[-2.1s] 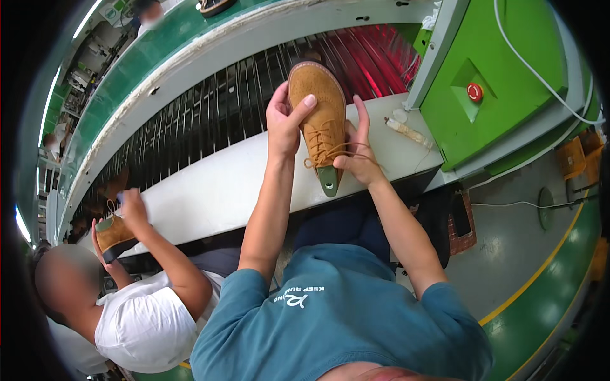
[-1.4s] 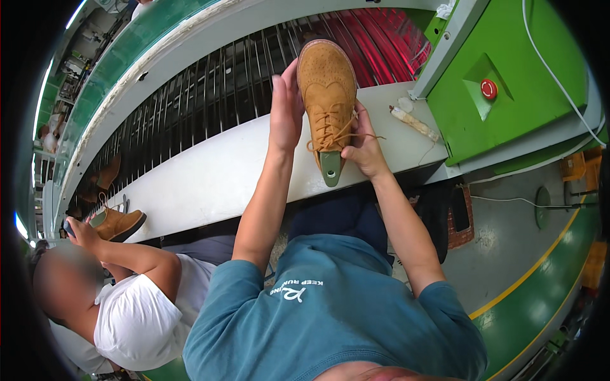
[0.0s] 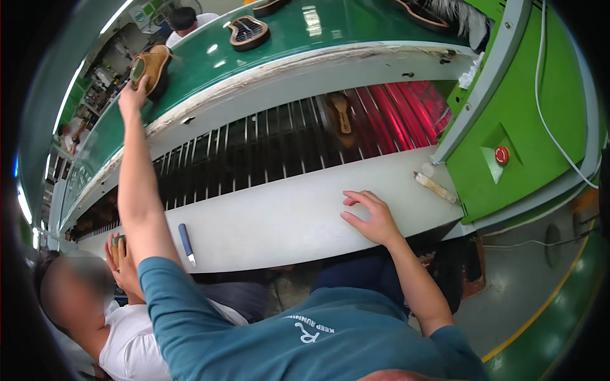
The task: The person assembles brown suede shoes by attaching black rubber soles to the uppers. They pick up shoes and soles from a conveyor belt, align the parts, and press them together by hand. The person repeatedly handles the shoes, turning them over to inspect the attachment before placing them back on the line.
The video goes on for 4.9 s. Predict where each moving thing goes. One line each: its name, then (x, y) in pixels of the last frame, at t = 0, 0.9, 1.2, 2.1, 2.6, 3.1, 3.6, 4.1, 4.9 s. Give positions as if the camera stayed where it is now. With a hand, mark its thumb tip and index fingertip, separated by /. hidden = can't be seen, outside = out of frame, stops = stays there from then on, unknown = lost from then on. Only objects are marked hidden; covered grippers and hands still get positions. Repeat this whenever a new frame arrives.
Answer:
brown suede shoe with sole: (152, 70) hidden hidden (149, 85) stops
black rubber sole with tan welt: (421, 13) (421, 13) (421, 13) (421, 13) (421, 13) (421, 13) (421, 13) (417, 16) (343, 68)
left hand: (147, 77)/(132, 79) (296, 35)/(287, 32) (302, 36)/(287, 36) (297, 41)/(284, 42) (315, 49)/(311, 52) (313, 49)/(309, 52) (362, 33)/(349, 29) (421, 25)/(419, 17) outside
right hand: (346, 215)/(345, 194) (355, 211)/(352, 198) (357, 208)/(355, 197) (353, 209)/(352, 198) (353, 209)/(352, 199) (352, 209)/(351, 200) (349, 209)/(348, 200) (347, 209)/(347, 200) (353, 205)/(352, 197)

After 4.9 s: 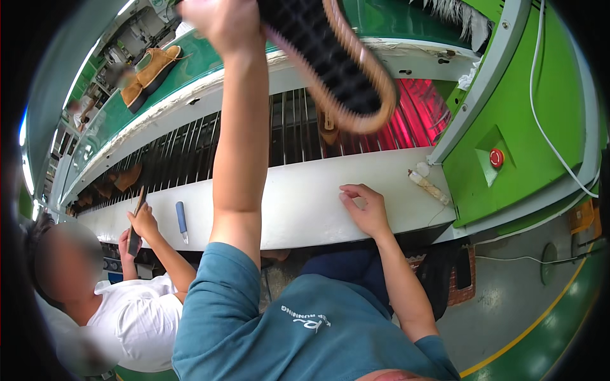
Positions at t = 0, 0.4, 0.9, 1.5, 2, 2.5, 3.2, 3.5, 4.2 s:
black rubber sole with tan welt: (329, 57) (350, 163) (358, 213) (348, 182) (362, 205) (364, 208) (345, 195) (337, 217) (337, 217)
brown suede upper on green last: hidden hidden hidden hidden hidden hidden (380, 115) (361, 159) (389, 187)
left hand: outside (355, 147)/(344, 128) (366, 229)/(353, 204) (342, 150)/(338, 144) (359, 155)/(353, 159) (361, 156)/(356, 161) (343, 143)/(337, 137) (350, 120)/(349, 106) (399, 170)/(397, 141)
right hand: (341, 197)/(341, 189) (385, 155)/(373, 132) (383, 233)/(382, 206) (384, 163)/(386, 147) (402, 102)/(412, 91) (425, 96)/(436, 94) (389, 100)/(382, 107) (395, 182)/(381, 169) (369, 221)/(401, 191)

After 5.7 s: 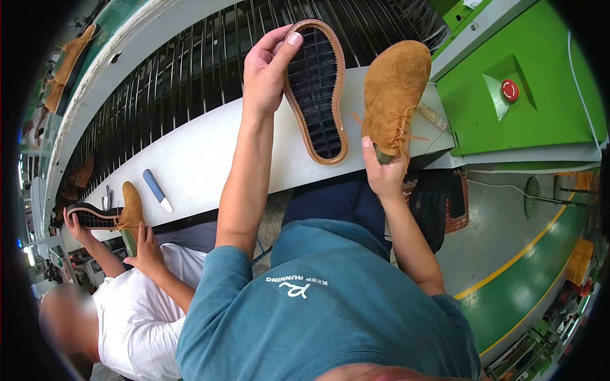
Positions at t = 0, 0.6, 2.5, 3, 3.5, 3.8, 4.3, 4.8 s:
black rubber sole with tan welt: (315, 92) (313, 99) (309, 54) (310, 54) (309, 54) (308, 55) (300, 59) (303, 61)
brown suede upper on green last: (394, 100) (373, 124) (325, 133) (327, 134) (325, 134) (325, 134) (318, 139) (319, 141)
left hand: (297, 37)/(300, 28) (232, 51)/(295, 32) (325, 105)/(294, 48) (326, 105)/(296, 49) (327, 106)/(296, 50) (324, 103)/(294, 52) (316, 105)/(296, 53) (315, 107)/(301, 58)
right hand: (365, 141)/(381, 117) (346, 183)/(364, 147) (325, 200)/(352, 144) (324, 200)/(352, 145) stops

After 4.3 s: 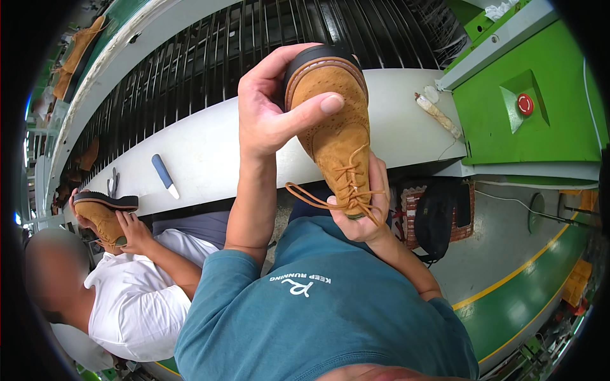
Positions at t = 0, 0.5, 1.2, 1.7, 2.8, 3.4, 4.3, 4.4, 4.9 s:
black rubber sole with tan welt: (321, 56) (324, 58) (333, 67) (338, 75) (394, 79) (383, 82) (371, 101) (370, 107) (371, 126)
brown suede upper on green last: (336, 136) (338, 138) (347, 145) (355, 154) (429, 118) (416, 114) (411, 119) (412, 116) (378, 159)
left hand: (340, 101)/(322, 49) (339, 103)/(327, 54) (346, 114)/(341, 57) (364, 126)/(356, 55) (383, 114)/(379, 73) (374, 105)/(369, 78) (353, 74)/(383, 60) (362, 70)/(389, 64) (342, 170)/(339, 128)
right hand: (334, 200)/(366, 145) (335, 203)/(367, 147) (340, 204)/(374, 151) (349, 200)/(379, 153) (412, 182)/(431, 134) (408, 172)/(421, 127) (412, 176)/(420, 131) (414, 172)/(422, 129) (413, 178)/(397, 146)

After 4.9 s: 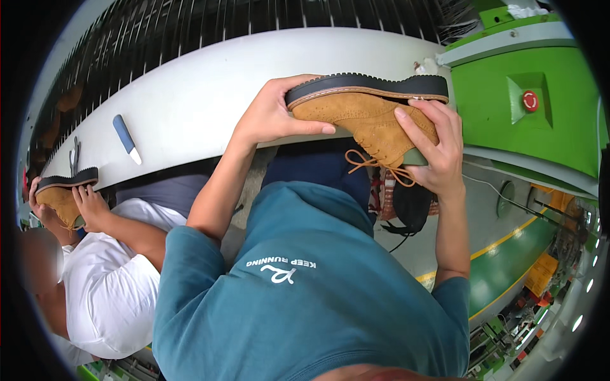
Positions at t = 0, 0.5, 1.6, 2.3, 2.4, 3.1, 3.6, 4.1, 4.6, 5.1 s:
black rubber sole with tan welt: (367, 87) (368, 84) (385, 84) (382, 109) (401, 49) (337, 24) (343, 22) (334, 32) (347, 35) (369, 51)
brown suede upper on green last: (372, 124) (373, 120) (364, 125) (340, 44) (339, 24) (281, 33) (286, 31) (283, 37) (298, 44) (293, 59)
left hand: (329, 132)/(329, 85) (338, 134)/(349, 72) (324, 133)/(358, 73) (343, 83)/outside (336, 75)/outside (295, 18)/outside (303, 5)/outside outside (317, 34)/outside (300, 69)/(279, 23)
right hand: (406, 148)/(397, 112) (403, 147)/(399, 107) (403, 152)/(384, 111) (347, 52)/outside (366, 29)/outside outside outside outside (389, 11)/outside (412, 8)/outside

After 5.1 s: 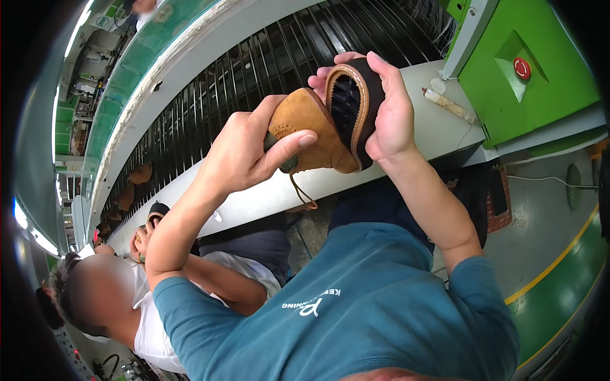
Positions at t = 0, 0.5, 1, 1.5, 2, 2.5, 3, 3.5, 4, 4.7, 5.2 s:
black rubber sole with tan welt: (356, 107) (365, 109) (384, 108) (406, 120) (440, 134) (436, 80) (416, 75) (420, 163) (420, 170) (400, 171) (364, 162)
brown suede upper on green last: (307, 131) (317, 130) (349, 123) (372, 138) (398, 142) (408, 74) (390, 50) (409, 125) (415, 127) (394, 131) (352, 133)
left hand: (311, 138)/(292, 107) (322, 147)/(301, 108) (354, 144)/(325, 103) (375, 177)/(352, 111) (394, 178)/(387, 103) (403, 39)/(392, 15) (438, 95)/(382, 15) (434, 189)/(427, 94) (423, 179)/(426, 105) (415, 180)/(420, 127) (377, 178)/(360, 122)
right hand: (370, 57)/(332, 62) (374, 68)/(335, 64) (381, 70)/(348, 62) (414, 111)/(374, 77) (465, 148)/(422, 85) (472, 48)/(440, 29) (441, 63)/(426, 40) (413, 170)/(437, 124) (407, 177)/(443, 142) (394, 164)/(421, 133) (363, 171)/(358, 95)

